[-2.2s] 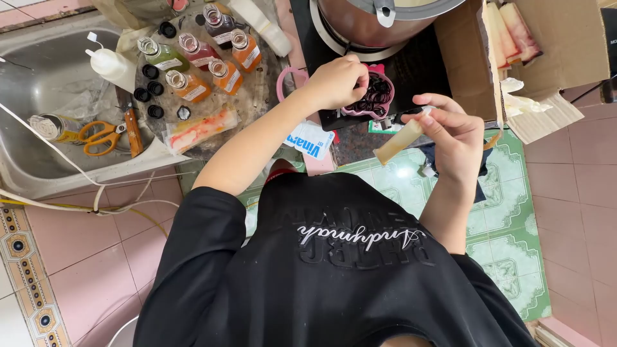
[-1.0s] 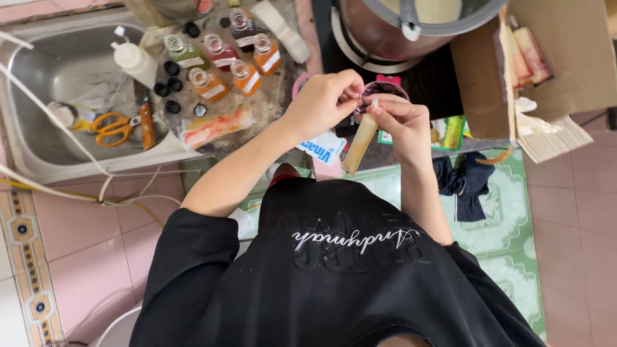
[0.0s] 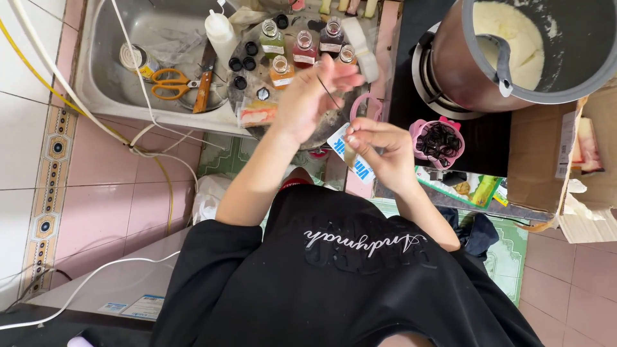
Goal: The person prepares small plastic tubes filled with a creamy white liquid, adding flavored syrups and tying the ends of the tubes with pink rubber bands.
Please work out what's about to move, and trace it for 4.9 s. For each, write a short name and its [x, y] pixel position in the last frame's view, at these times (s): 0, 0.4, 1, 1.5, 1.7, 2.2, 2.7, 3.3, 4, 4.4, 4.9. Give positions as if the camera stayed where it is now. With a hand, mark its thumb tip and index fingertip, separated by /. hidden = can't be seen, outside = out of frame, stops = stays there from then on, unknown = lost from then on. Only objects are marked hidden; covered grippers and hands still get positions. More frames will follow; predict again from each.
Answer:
cream and yellow filled plastic tube: [351, 152] [368, 127] [335, 164] [345, 155] [350, 151] [343, 159] [329, 182] [344, 187] [347, 149] [330, 157] [326, 154]
black rubber band: [330, 93] [356, 124] [353, 150] [361, 154] [364, 156] [350, 122] hidden hidden [351, 120] [354, 131] [352, 144]
left hand: [326, 61]/[350, 73] [369, 131]/[375, 110] [362, 162]/[364, 153] [346, 150]/[353, 147] [350, 148]/[355, 147] [345, 149]/[352, 143] [347, 178]/[361, 164] [337, 177]/[345, 176] [357, 137]/[365, 130] [348, 145]/[354, 137] [339, 142]/[346, 139]
right hand: [349, 144]/[346, 139] [364, 129]/[365, 121] [367, 158]/[367, 143] [370, 148]/[363, 146] [387, 178]/[385, 170] [366, 124]/[356, 113] [350, 177]/[356, 170] [346, 178]/[339, 171] [367, 128]/[369, 121] [359, 142]/[358, 137] [374, 159]/[373, 150]

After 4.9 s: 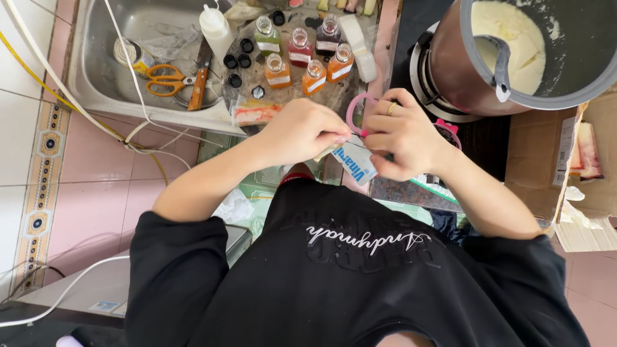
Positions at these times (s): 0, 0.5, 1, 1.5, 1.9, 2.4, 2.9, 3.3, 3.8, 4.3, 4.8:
cream and yellow filled plastic tube: [327, 151] [343, 165] [351, 189] [348, 182] [358, 179] [345, 154] [341, 146] [337, 140] [343, 162] [349, 183] [334, 128]
black rubber band: [353, 142] [351, 155] [350, 169] [347, 151] [345, 135] [342, 115] [350, 120] [357, 124] [366, 130] [356, 167] [355, 145]
left hand: [340, 140]/[346, 137] [339, 148]/[345, 144] [332, 181]/[338, 177] [340, 174]/[341, 168] [307, 170]/[295, 163] [349, 134]/[363, 123] [337, 144]/[339, 141] [341, 142]/[348, 136] [350, 154]/[343, 146] [341, 176]/[337, 168] [330, 97]/[340, 80]
right hand: [374, 156]/[373, 148] [357, 146]/[346, 127] [348, 183]/[343, 173] [345, 181]/[343, 173] [353, 174]/[349, 164] [362, 124]/[367, 117] [357, 140]/[345, 139] [370, 148]/[380, 143] [362, 148]/[350, 130] [354, 174]/[352, 164] [343, 139]/[343, 133]

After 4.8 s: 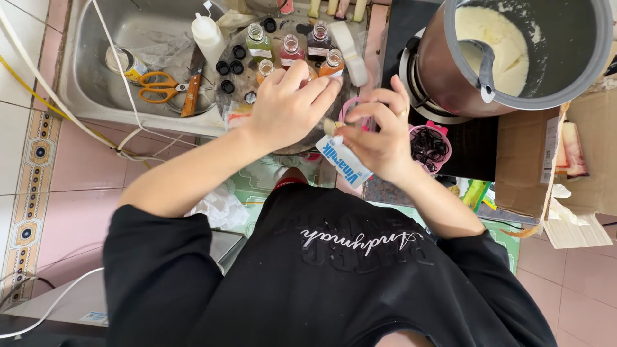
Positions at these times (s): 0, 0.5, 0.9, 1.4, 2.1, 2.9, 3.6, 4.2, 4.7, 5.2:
cream and yellow filled plastic tube: [331, 128] [349, 159] [322, 157] [336, 150] [334, 158] [353, 181] [343, 130] [332, 172] [321, 167] [382, 174]
black rubber band: [352, 144] [350, 123] hidden hidden [347, 112] [353, 101] [359, 89] [350, 145] hidden hidden
left hand: [326, 97]/[335, 80] [351, 143]/[359, 132] [343, 138]/[346, 133] [351, 138]/[355, 130] [332, 150]/[341, 143] [335, 170]/[339, 166] [372, 99]/[368, 77] [357, 155]/[355, 150] [348, 151]/[348, 150] [384, 163]/[395, 155]
right hand: [340, 140]/[339, 133] [355, 129]/[358, 118] [363, 133]/[352, 128] [377, 126]/[384, 123] [343, 124]/[331, 111] [349, 173]/[345, 161] [346, 143]/[349, 134] [362, 146]/[366, 139] [363, 148]/[362, 138] [405, 156]/[393, 109]

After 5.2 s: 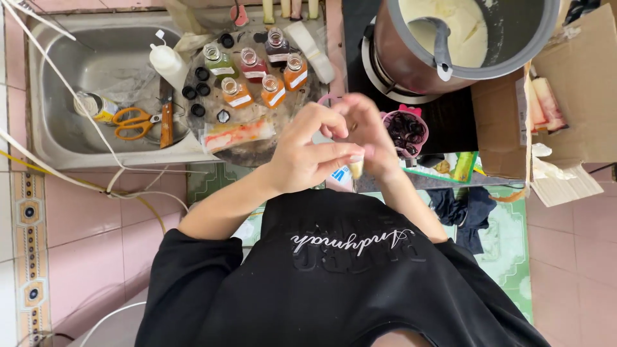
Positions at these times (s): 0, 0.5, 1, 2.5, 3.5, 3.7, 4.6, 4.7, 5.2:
cream and yellow filled plastic tube: [356, 167] [602, 148] [543, 96] [516, 81] stops
cream and purple filled plastic tube: [296, 9] [296, 9] [296, 9] [296, 9] [296, 9] [296, 9] [296, 9] [296, 9] outside
left hand: [353, 157]/[360, 148] [353, 141]/[360, 126] [332, 141]/[337, 135] outside outside outside outside outside outside
right hand: [371, 146]/[353, 100] [596, 150]/[609, 114] [541, 103]/[552, 94] [318, 162]/[322, 153] [312, 157]/[317, 151] stops

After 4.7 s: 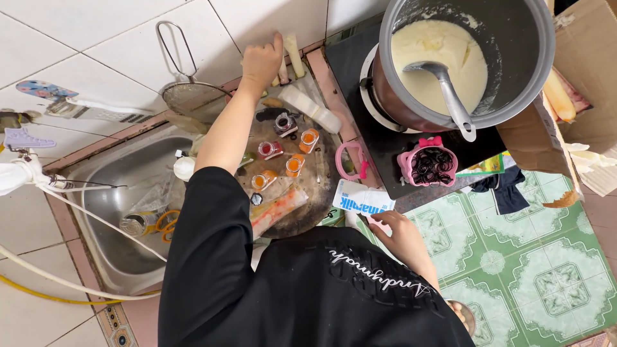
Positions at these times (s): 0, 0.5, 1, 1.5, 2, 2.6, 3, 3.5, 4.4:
cream and purple filled plastic tube: [282, 67] [279, 66] [289, 104] [299, 186] [289, 200] [284, 202] [291, 204] [297, 226] [317, 231]
left hand: [272, 53]/[275, 32] [266, 62]/[265, 56] [277, 89]/[272, 86] [281, 211]/[274, 206] [267, 212]/[266, 204] [269, 218]/[267, 210] [249, 222]/[242, 216] [263, 235]/[256, 229] [275, 248]/[267, 245]
right hand: [372, 227]/[374, 217] [373, 227]/[374, 218] [360, 164]/[361, 138] [300, 193]/[299, 186] [289, 211]/[284, 201] [273, 238]/[275, 192] [285, 216]/[278, 200] [295, 253]/[284, 251] [321, 251]/[305, 252]

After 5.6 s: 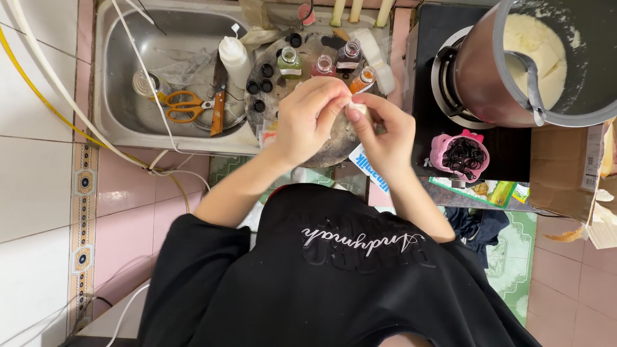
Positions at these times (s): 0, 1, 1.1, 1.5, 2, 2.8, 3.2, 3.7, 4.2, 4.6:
cream and purple filled plastic tube: [355, 110] [424, 220] [429, 223] [453, 225] [455, 219] [468, 211] [452, 189] [447, 179] [416, 169] [394, 164]
black rubber band: hidden hidden hidden hidden hidden [465, 143] [462, 160] [441, 166] [409, 149] [357, 125]
left hand: [341, 92]/[338, 86] [450, 194]/[453, 191] [458, 174]/[464, 167] [447, 134]/[445, 129] [440, 134]/[446, 132] [460, 138]/[463, 131] [459, 170]/[454, 164] [443, 179]/[460, 158] [398, 141]/[412, 126] [368, 98]/[390, 103]
right hand: [352, 108]/[364, 95] [438, 206]/[429, 203] [444, 206]/[434, 205] [471, 212]/[461, 211] [476, 203]/[467, 202] [489, 192]/[479, 187] [461, 171]/[457, 167] [443, 181]/[441, 174] [412, 170]/[411, 161] [392, 167]/[390, 164]

